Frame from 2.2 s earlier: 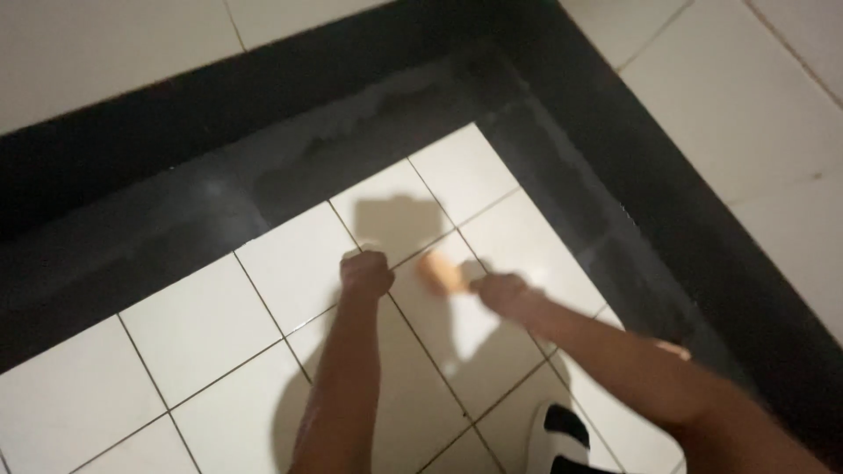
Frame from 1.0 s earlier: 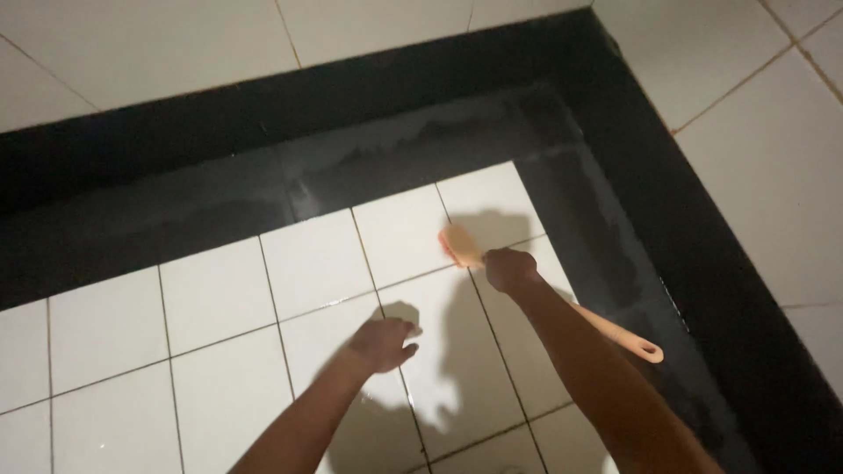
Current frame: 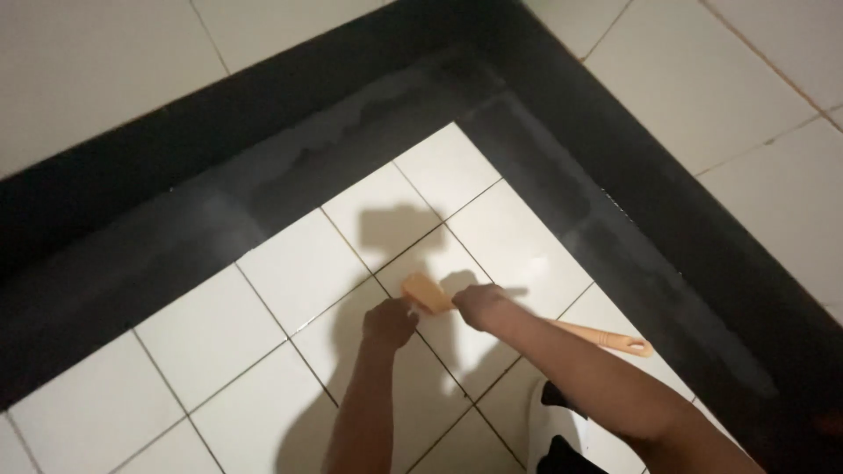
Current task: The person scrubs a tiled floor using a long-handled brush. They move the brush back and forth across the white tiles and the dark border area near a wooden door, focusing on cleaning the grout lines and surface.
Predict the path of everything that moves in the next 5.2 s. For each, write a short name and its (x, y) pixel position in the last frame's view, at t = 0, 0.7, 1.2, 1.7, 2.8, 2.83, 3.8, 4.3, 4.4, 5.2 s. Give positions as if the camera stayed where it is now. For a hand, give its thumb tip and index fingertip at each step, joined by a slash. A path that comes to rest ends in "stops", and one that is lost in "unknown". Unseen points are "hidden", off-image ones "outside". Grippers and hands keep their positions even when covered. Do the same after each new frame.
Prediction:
orange long-handled scrub brush: (520, 319) (548, 431) (632, 400) (589, 387) (582, 406) (588, 404) (578, 420) (579, 421) (589, 410) (578, 417)
left hand: (410, 313)/(404, 309) (459, 338)/(454, 333) (443, 314)/(431, 308) (455, 342)/(448, 347) (444, 377)/(450, 357) (445, 378)/(450, 357) (435, 373)/(431, 365) stops
right hand: (473, 303)/(475, 305) (484, 401)/(488, 403) (578, 367)/(580, 375) (541, 366)/(533, 362) (535, 386)/(525, 382) (541, 375)/(531, 375) (531, 397)/(521, 392) (530, 397)/(519, 390) (541, 387)/(532, 383) (528, 391)/(519, 389)

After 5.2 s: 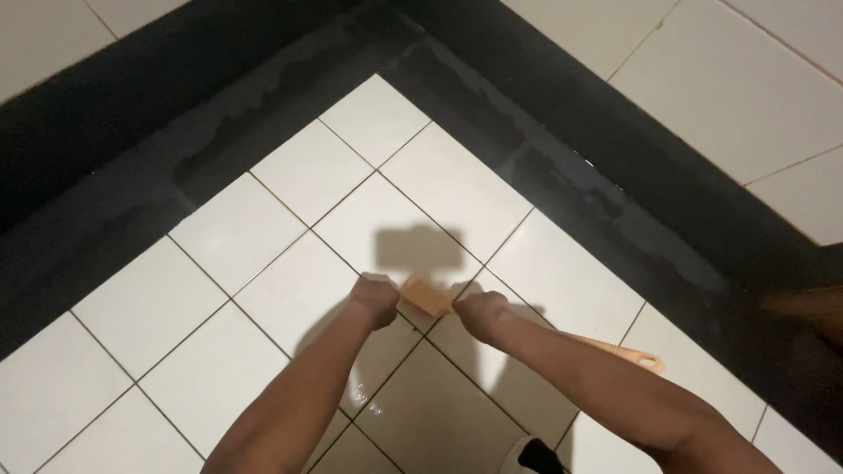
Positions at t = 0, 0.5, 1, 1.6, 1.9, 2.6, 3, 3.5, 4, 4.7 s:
orange long-handled scrub brush: (527, 328) (558, 293) (549, 339) (579, 398) (649, 419) (625, 400) (570, 421) (586, 434) (630, 442) outside
left hand: (390, 311)/(385, 308) (397, 298)/(400, 287) (415, 304)/(417, 298) (460, 307)/(461, 306) (416, 316)/(416, 317) (452, 317)/(451, 315) (461, 316)/(460, 314) (453, 312)/(453, 315) (458, 342)/(463, 333) (463, 342)/(462, 338)
right hand: (478, 313)/(471, 314) (517, 268)/(520, 275) (509, 309)/(513, 317) (532, 357)/(527, 365) (612, 378)/(609, 386) (577, 361)/(577, 367) (519, 389)/(513, 384) (534, 391)/(534, 389) (566, 386)/(562, 390) (563, 442)/(562, 447)

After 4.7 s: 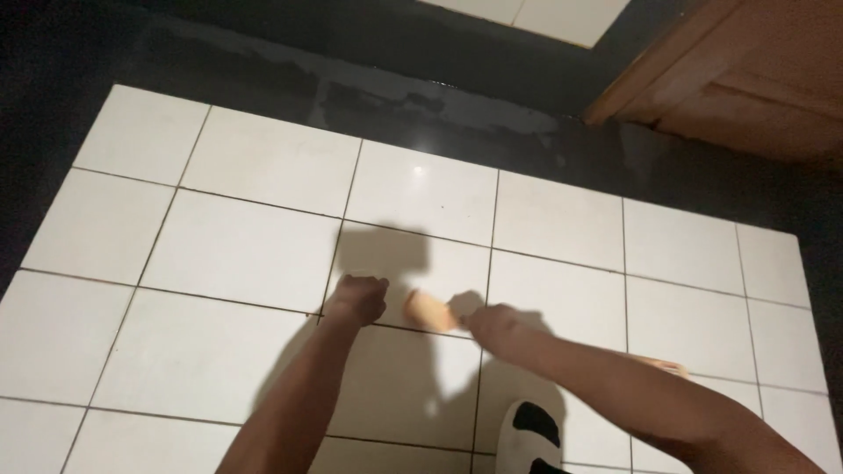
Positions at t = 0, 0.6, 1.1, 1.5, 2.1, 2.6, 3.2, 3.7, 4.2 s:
orange long-handled scrub brush: (543, 340) (575, 371) (604, 410) (558, 448) (628, 413) (551, 380) (578, 403) (628, 425) (635, 429)
left hand: (376, 299)/(375, 295) (405, 311)/(409, 303) (475, 336)/(472, 336) (499, 361)/(487, 365) (460, 336)/(456, 323) (490, 294)/(482, 290) (446, 294)/(442, 297) (475, 299)/(468, 300) (535, 292)/(520, 298)
right hand: (491, 328)/(493, 332) (523, 340)/(526, 342) (562, 367)/(563, 372) (524, 396)/(502, 375) (577, 364)/(579, 362) (498, 343)/(497, 344) (533, 360)/(526, 343) (586, 378)/(579, 370) (593, 378)/(588, 360)

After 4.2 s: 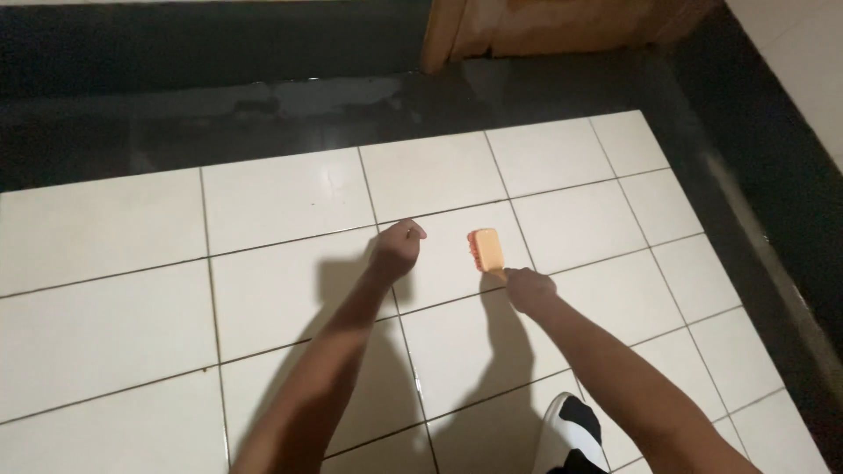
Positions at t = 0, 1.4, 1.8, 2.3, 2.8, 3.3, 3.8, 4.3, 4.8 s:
orange long-handled scrub brush: (560, 316) (525, 295) (577, 253) (547, 244) (547, 269) (574, 311) (613, 311) (634, 314) (612, 277)
left hand: (420, 232)/(411, 244) (401, 246)/(397, 254) (394, 241)/(391, 245) (402, 245)/(396, 244) (416, 243)/(410, 245) (419, 265)/(415, 266) (433, 259)/(431, 266) (471, 271)/(465, 273) (530, 278)/(522, 283)
right hand: (511, 289)/(504, 275) (484, 287)/(472, 269) (541, 247)/(534, 241) (508, 241)/(500, 240) (508, 264)/(504, 262) (532, 298)/(531, 302) (576, 296)/(575, 297) (586, 297)/(587, 302) (590, 256)/(586, 241)

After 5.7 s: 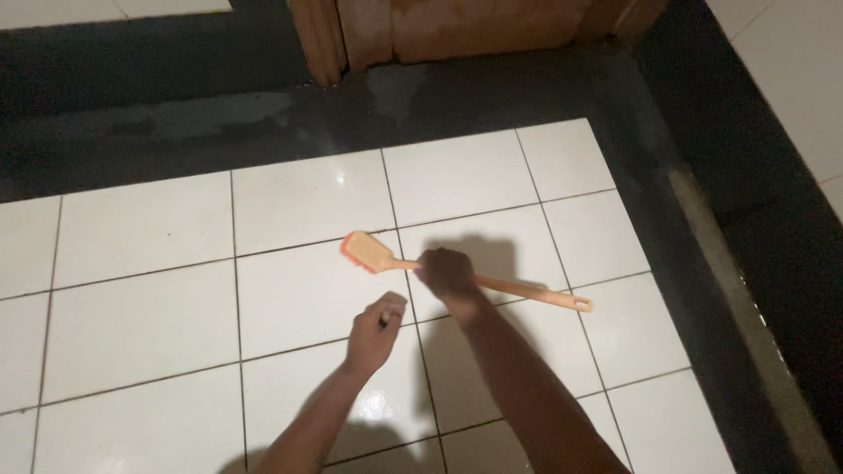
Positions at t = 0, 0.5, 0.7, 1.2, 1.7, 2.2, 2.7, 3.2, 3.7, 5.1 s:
orange long-handled scrub brush: (464, 276) (511, 291) (511, 318) (493, 363) (531, 347) (560, 322) (597, 331) (502, 279) (517, 283) (548, 338)
left hand: (398, 314)/(405, 311) (420, 335)/(426, 338) (415, 311)/(415, 314) (423, 319)/(429, 323) (477, 322)/(486, 325) (451, 304)/(459, 307) (451, 315)/(458, 321) (443, 316)/(445, 318) (437, 311)/(444, 323) (470, 322)/(474, 323)
right hand: (422, 268)/(428, 274) (466, 275)/(471, 282) (463, 302)/(467, 312) (454, 351)/(463, 359) (485, 326)/(489, 311) (522, 295)/(522, 294) (554, 302)/(555, 302) (465, 264)/(466, 268) (470, 256)/(481, 260) (502, 312)/(500, 318)

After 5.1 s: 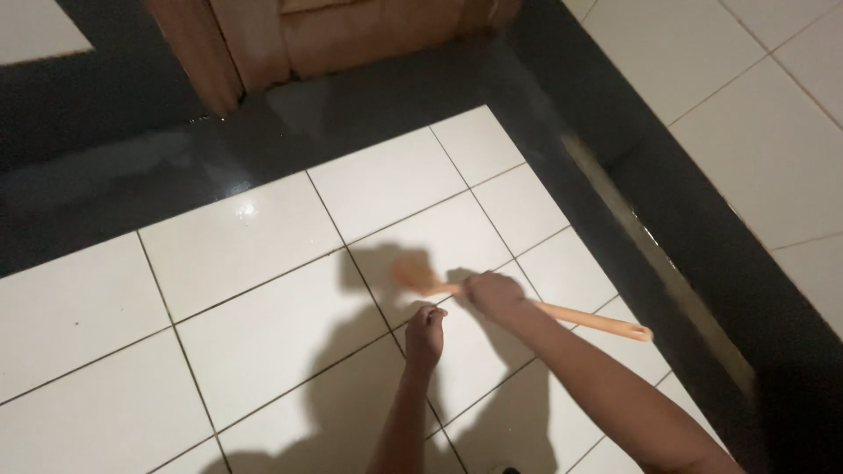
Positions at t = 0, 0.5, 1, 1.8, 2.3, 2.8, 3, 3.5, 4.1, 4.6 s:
orange long-handled scrub brush: (522, 304) (510, 313) (513, 302) (470, 293) (501, 284) (529, 279) (506, 293) (543, 283) (521, 284) (498, 290)
left hand: (443, 312)/(445, 312) (443, 303)/(443, 309) (439, 309)/(440, 311) (401, 313)/(407, 312) (396, 312)/(400, 311) (401, 320)/(407, 317) (404, 314)/(410, 312) (401, 314)/(407, 313) (408, 313)/(411, 313) (417, 313)/(419, 315)
right hand: (476, 294)/(475, 300) (466, 305)/(467, 309) (464, 292)/(468, 297) (426, 287)/(429, 294) (462, 270)/(463, 275) (495, 264)/(495, 268) (464, 280)/(467, 283) (508, 269)/(511, 275) (486, 278)/(489, 280) (465, 281)/(465, 277)

